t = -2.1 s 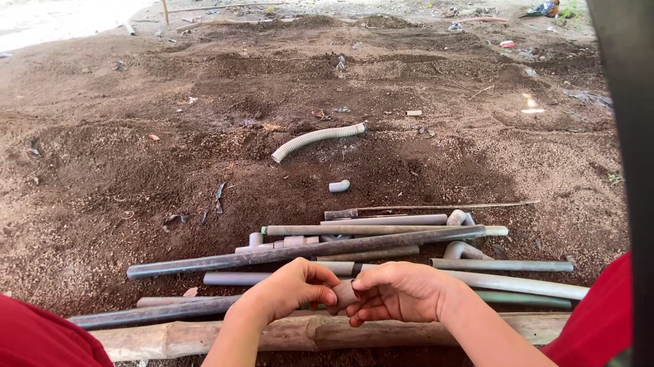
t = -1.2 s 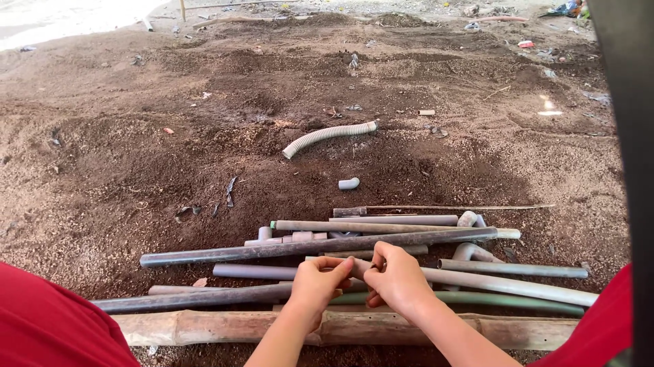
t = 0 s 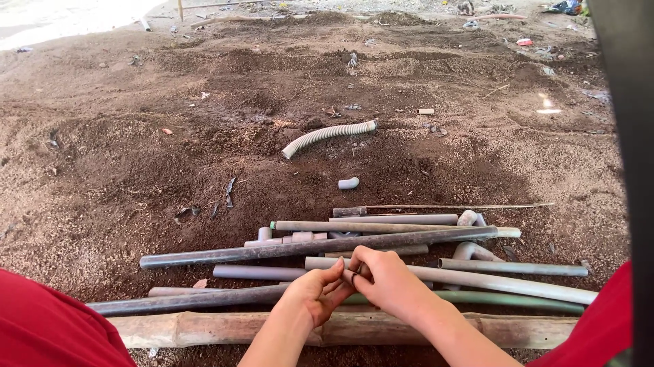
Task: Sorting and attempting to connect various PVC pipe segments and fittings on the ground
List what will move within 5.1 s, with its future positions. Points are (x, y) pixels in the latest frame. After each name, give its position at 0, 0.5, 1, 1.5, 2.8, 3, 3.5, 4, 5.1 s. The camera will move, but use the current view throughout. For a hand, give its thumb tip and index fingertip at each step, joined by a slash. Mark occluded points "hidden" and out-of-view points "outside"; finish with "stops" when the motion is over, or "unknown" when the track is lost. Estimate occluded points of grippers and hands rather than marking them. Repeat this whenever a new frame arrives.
short gray-brown PVC pipe piece: (350, 276) (352, 274) (354, 271) (359, 260) (368, 259) (363, 262) (361, 256) (362, 259) (328, 252)
left hand: (336, 264)/(343, 270) (338, 263)/(341, 268) (341, 258)/(346, 265) (345, 247)/(348, 254) (353, 249)/(359, 251) (350, 254)/(355, 256) (349, 235)/(362, 246) (353, 243)/(364, 245) (330, 246)/(336, 246)
right hand: (353, 278)/(354, 276) (351, 275)/(362, 278) (353, 272)/(358, 277) (357, 259)/(366, 268) (365, 258)/(375, 254) (357, 259)/(370, 257) (360, 254)/(363, 243) (367, 256)/(363, 230) (357, 267)/(353, 255)

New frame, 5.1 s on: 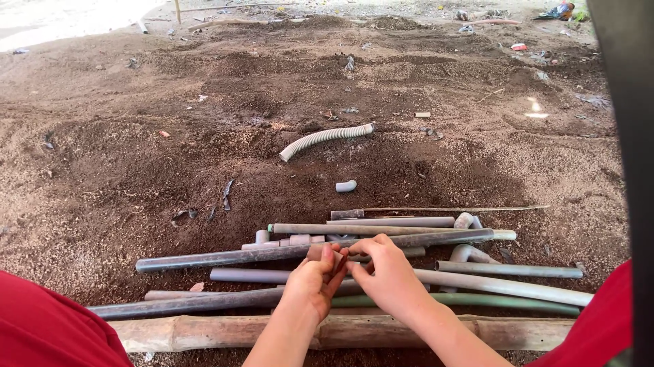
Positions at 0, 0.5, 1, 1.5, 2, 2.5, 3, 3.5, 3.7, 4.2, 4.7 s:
short gray-brown PVC pipe piece: (325, 253) (341, 252) (341, 258) (352, 257) (400, 251) (417, 262) (417, 249) (417, 239) (417, 244) (410, 230) (414, 237)
long dark gray PVC pipe: (219, 302) (219, 302) (219, 302) (219, 302) (219, 302) (263, 293) (272, 253) (264, 259) (270, 270) (270, 263) (267, 263)
left hand: (326, 247)/(333, 248) (338, 240)/(351, 247) (328, 244)/(342, 246) (335, 244)/(348, 247) (324, 268)/(322, 261) (365, 298)/(351, 278) (370, 252)/(360, 235) (369, 253)/(368, 231) (382, 265)/(377, 247) (401, 241)/(390, 232) (399, 239)/(384, 229)
right hand: (354, 268)/(350, 256) (351, 249)/(345, 281) (346, 262)/(344, 279) (349, 257)/(354, 278) (402, 258)/(408, 261) (418, 254)/(425, 266) (422, 239)/(416, 248) (423, 224)/(414, 226) (421, 223)/(423, 226) (411, 213)/(414, 214) (423, 218)/(412, 225)

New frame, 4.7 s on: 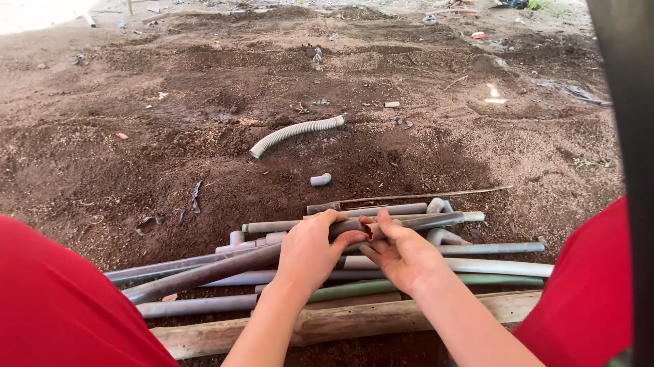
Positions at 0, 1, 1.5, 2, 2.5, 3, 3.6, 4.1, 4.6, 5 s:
short gray-brown PVC pipe piece: (379, 230) (373, 231) (373, 231) (376, 234) (383, 228) (381, 230) (380, 226) (378, 227) (367, 208) (360, 217)
long dark gray PVC pipe: (215, 271) (218, 277) (220, 278) (222, 279) (222, 282) (220, 279) (217, 279) (215, 280) (219, 308) (219, 308)
left hand: (362, 234)/(347, 225) (369, 245)/(350, 235) (366, 247)/(348, 237) (367, 252)/(345, 240) (367, 253)/(346, 242) (363, 251)/(346, 238) (361, 247)/(344, 234) (361, 249)/(344, 238) (368, 217)/(357, 202) (362, 214)/(360, 210)
right hand: (386, 211)/(376, 219) (370, 211)/(372, 218) (369, 210)/(378, 224) (367, 211)/(374, 224) (370, 230)/(371, 221) (370, 238)/(370, 226) (368, 224)/(367, 227) (367, 223)/(368, 232) (382, 199)/(375, 204) (363, 209)/(362, 213)

